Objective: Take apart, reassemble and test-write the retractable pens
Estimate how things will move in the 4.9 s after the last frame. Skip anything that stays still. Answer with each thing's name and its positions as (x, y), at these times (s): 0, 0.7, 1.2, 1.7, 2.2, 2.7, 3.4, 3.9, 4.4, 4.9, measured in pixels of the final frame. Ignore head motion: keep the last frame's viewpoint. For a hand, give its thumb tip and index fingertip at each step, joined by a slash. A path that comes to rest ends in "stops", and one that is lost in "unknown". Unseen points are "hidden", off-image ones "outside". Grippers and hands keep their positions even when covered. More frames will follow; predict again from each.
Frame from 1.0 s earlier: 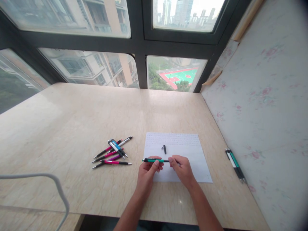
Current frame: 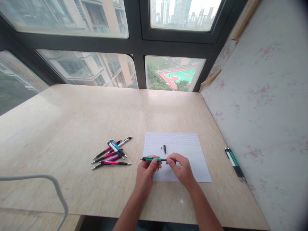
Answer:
green pen barrel: (151, 159) (151, 159) (150, 159) (147, 158) (148, 157) (147, 158) (149, 158) (147, 157) stops
black pen front tube: (166, 160) (166, 159) (166, 158) (173, 156) (178, 155) (180, 154) (178, 156) (170, 156) (178, 152) (167, 148)
thin ink refill: hidden hidden hidden (163, 156) (166, 156) (167, 156) (165, 157) (159, 157) (156, 156) (159, 157)
left hand: (156, 160)/(158, 159) (156, 159)/(158, 157) (155, 159)/(157, 157) (152, 157)/(153, 155) (151, 158)/(153, 156) (150, 158)/(152, 155) (153, 158)/(155, 156) (149, 158)/(152, 156) stops
right hand: (169, 160)/(167, 164) (170, 157)/(169, 165) (169, 159)/(168, 161) (174, 158)/(173, 156) (177, 157)/(178, 155) (179, 156)/(179, 153) (176, 158)/(177, 155) (170, 159)/(170, 157) (179, 155)/(179, 152) (169, 149)/(170, 150)

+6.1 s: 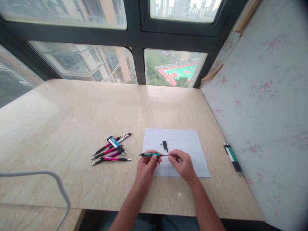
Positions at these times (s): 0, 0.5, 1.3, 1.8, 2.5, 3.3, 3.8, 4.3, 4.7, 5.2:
green pen barrel: (150, 155) (146, 153) (146, 153) (147, 153) (152, 159) (152, 157) (157, 165) (182, 156) (181, 155) (177, 150)
thin ink refill: (165, 155) (162, 151) (165, 152) (170, 150) stops
left hand: (158, 156)/(157, 153) (152, 153)/(151, 150) (153, 153)/(153, 151) (153, 153)/(152, 151) (159, 161)/(159, 160) (160, 159)/(158, 155) (163, 168)/(163, 168) (166, 165)/(168, 167) stops
right hand: (170, 157)/(168, 158) (175, 149)/(173, 149) (173, 154)/(170, 153) (177, 150)/(175, 154) (162, 157)/(160, 158) (176, 150)/(174, 148) (163, 168)/(158, 162) (186, 153)/(189, 148) (182, 152)/(181, 147) (179, 147)/(177, 144)

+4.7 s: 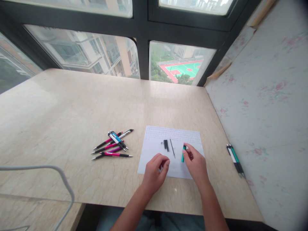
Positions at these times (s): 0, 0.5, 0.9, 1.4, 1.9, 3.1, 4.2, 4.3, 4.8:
green pen barrel: (183, 153) (180, 149) (179, 149) (179, 149) (179, 149) (179, 149) (179, 149) (179, 149) (173, 151)
left hand: (168, 162)/(170, 165) (167, 162)/(169, 166) (167, 162)/(169, 165) (162, 167)/(165, 173) (163, 167)/(164, 171) (160, 166)/(161, 174) (161, 167)/(162, 174) (161, 167)/(162, 174) (161, 168)/(164, 167)
right hand: (184, 151)/(183, 145) (181, 145)/(179, 142) (183, 146)/(180, 143) (178, 169)/(184, 183) (175, 169)/(181, 183) (173, 168)/(178, 181) (183, 155)/(185, 151) (182, 154)/(183, 151) (179, 158)/(178, 157)

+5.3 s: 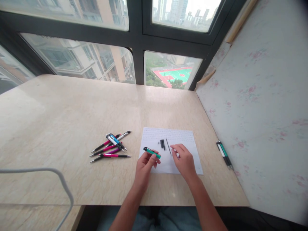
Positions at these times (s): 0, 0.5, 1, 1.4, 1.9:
right hand: (174, 151)/(169, 148) (172, 147)/(169, 148) (170, 150)/(167, 152) (163, 157)/(160, 159) (164, 157)/(161, 159)

